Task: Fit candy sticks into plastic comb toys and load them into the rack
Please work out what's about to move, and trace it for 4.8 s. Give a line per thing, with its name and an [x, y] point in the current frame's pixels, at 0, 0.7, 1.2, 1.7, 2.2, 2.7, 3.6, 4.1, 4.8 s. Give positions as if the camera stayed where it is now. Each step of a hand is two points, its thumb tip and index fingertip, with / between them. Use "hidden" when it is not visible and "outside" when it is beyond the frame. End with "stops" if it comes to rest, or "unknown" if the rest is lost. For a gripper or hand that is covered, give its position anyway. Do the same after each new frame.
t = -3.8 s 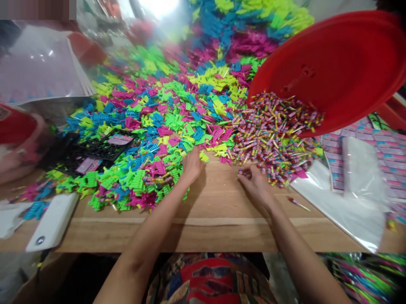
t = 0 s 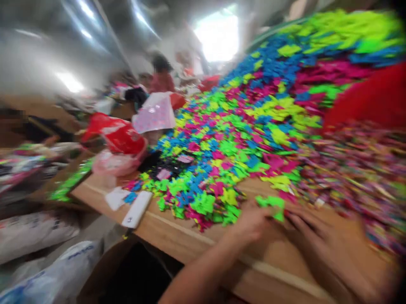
green plastic comb toy: [273, 206] [279, 213] [270, 212] [272, 212] [268, 210] [270, 210] [274, 219] [270, 213] [272, 218]
pink wrapped candy stick: hidden [298, 221] [286, 221] [289, 223] [285, 219] [290, 221] [285, 227] [287, 224] [292, 217]
left hand: [282, 206]/[279, 208] [297, 218]/[284, 216] [289, 214]/[276, 219] [287, 216]/[273, 213] [282, 211]/[268, 207] [281, 210]/[270, 209] [281, 225]/[278, 220] [282, 216]/[271, 214] [283, 222]/[271, 213]

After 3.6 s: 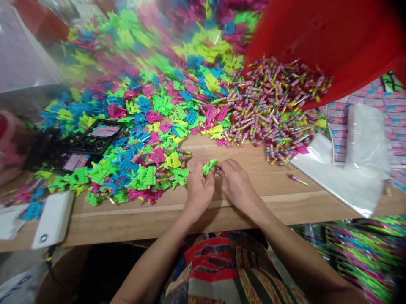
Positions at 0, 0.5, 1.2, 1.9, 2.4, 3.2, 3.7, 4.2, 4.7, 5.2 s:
green plastic comb toy: [209, 166] [204, 164] [206, 167] [207, 170] stops
pink wrapped candy stick: [218, 169] [218, 167] [221, 160] [220, 162] [218, 165] stops
left hand: [215, 169]/[213, 166] [213, 163]/[206, 164] [214, 168]/[206, 162] [215, 171]/[210, 163] [211, 163]/[205, 164] [210, 164]/[204, 165] [210, 164]/[204, 166] [212, 166]/[205, 167] [213, 165]/[205, 166] [211, 162]/[204, 164]
right hand: [221, 170]/[213, 171] [216, 169]/[212, 168] [219, 163]/[213, 158] [219, 164]/[213, 160] [209, 185]/[209, 163] [208, 189]/[209, 168] [210, 187]/[209, 166] [212, 190]/[210, 166] [212, 189]/[212, 166] [210, 187]/[211, 162]

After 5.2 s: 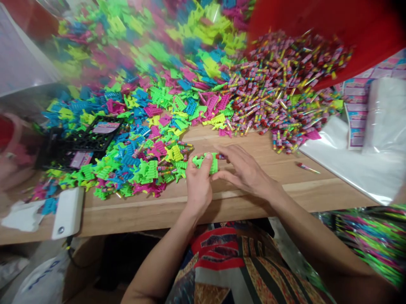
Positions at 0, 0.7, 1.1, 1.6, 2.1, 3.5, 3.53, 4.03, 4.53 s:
yellow plastic comb toy: [218, 121] [218, 121] [218, 121] [218, 121] [218, 123] [209, 147] [209, 148] [213, 153] [214, 156]
pink wrapped candy stick: hidden hidden hidden hidden [235, 126] [222, 148] [222, 148] [225, 153] [226, 156]
left hand: [212, 153]/[206, 155] [207, 154]/[202, 156] [99, 116]/[87, 112] [213, 127]/[216, 119] [216, 122]/[218, 128] [219, 150]/[208, 142] [219, 150]/[208, 142] [225, 154]/[216, 148] [225, 156]/[216, 154]
right hand: [213, 179]/[212, 153] [211, 181]/[213, 167] [253, 136]/[248, 136] [247, 136]/[248, 136] [238, 131]/[234, 124] [221, 153]/[217, 144] [221, 153]/[217, 145] [225, 156]/[221, 152] [227, 157]/[223, 159]

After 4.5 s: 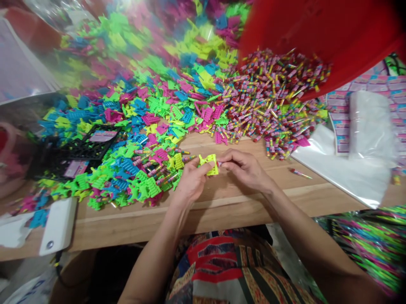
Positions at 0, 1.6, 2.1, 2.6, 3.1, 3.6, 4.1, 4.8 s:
yellow plastic comb toy: [210, 164] [178, 161] stops
pink plastic comb toy: hidden hidden hidden hidden [197, 119] [209, 157] [200, 170] [204, 175]
pink wrapped candy stick: hidden hidden hidden hidden hidden [225, 155] [217, 170] [219, 177]
left hand: [220, 164]/[212, 162] [156, 120]/[148, 117] unknown
right hand: [223, 165]/[219, 166] [238, 137]/[232, 136] [240, 141]/[235, 139] [238, 141]/[234, 138] [237, 140]/[235, 138] [218, 160]/[215, 154] [215, 175]/[207, 168] [213, 181]/[211, 176]

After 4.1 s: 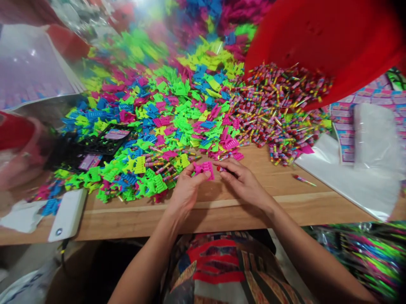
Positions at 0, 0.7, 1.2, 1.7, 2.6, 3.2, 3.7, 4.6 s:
pink plastic comb toy: [205, 170] [208, 175] [206, 179] [189, 176] [154, 169] stops
green plastic comb toy: hidden hidden hidden hidden [210, 152] [210, 152] [210, 156] [212, 166]
pink wrapped candy stick: [222, 169] [223, 175] [220, 180] hidden hidden hidden hidden hidden
pink and yellow wrapped candy stick: hidden hidden hidden [274, 157] [266, 169] stops
pink wrapped candy stick: hidden hidden hidden hidden [233, 156] [229, 161] [229, 160] [225, 167]
left hand: [214, 172]/[205, 165] [216, 176]/[210, 171] [216, 178]/[212, 178] [180, 161]/[172, 152] [204, 160]/[207, 155] [206, 157]/[202, 143] unknown
right hand: [220, 173]/[212, 167] [217, 179]/[216, 175] [219, 182]/[214, 184] [274, 154]/[266, 153] [234, 159]/[229, 151] [229, 165]/[222, 156] [229, 163]/[223, 156] [223, 170]/[220, 165]

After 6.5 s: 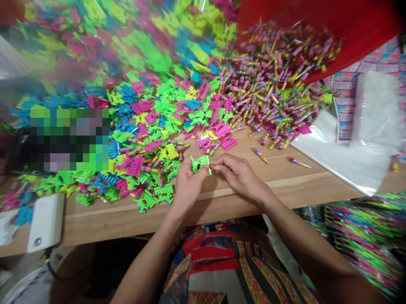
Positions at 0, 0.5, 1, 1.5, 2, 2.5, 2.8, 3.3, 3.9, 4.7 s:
green plastic comb toy: [201, 164] [200, 164] [200, 167] [202, 169] [203, 169] [202, 170] [201, 167] [205, 171] [204, 175] [204, 176]
pink wrapped candy stick: [214, 167] [214, 166] [213, 168] [215, 169] [214, 170] [214, 170] [213, 167] [219, 159] [217, 167] [217, 169]
left hand: [210, 164]/[205, 157] [210, 166]/[205, 158] [210, 167]/[204, 161] [212, 170]/[206, 164] [212, 169]/[205, 165] [213, 168]/[205, 167] [213, 164]/[205, 163] [214, 169]/[212, 163] [211, 173]/[211, 167] [210, 170]/[209, 167]
right hand: [216, 167]/[212, 170] [216, 166]/[211, 167] [215, 167]/[211, 168] [215, 168]/[212, 170] [214, 169]/[210, 172] [216, 171]/[211, 172] [215, 167]/[209, 167] [217, 163]/[212, 158] [215, 173]/[210, 170] [209, 195]/[210, 173]

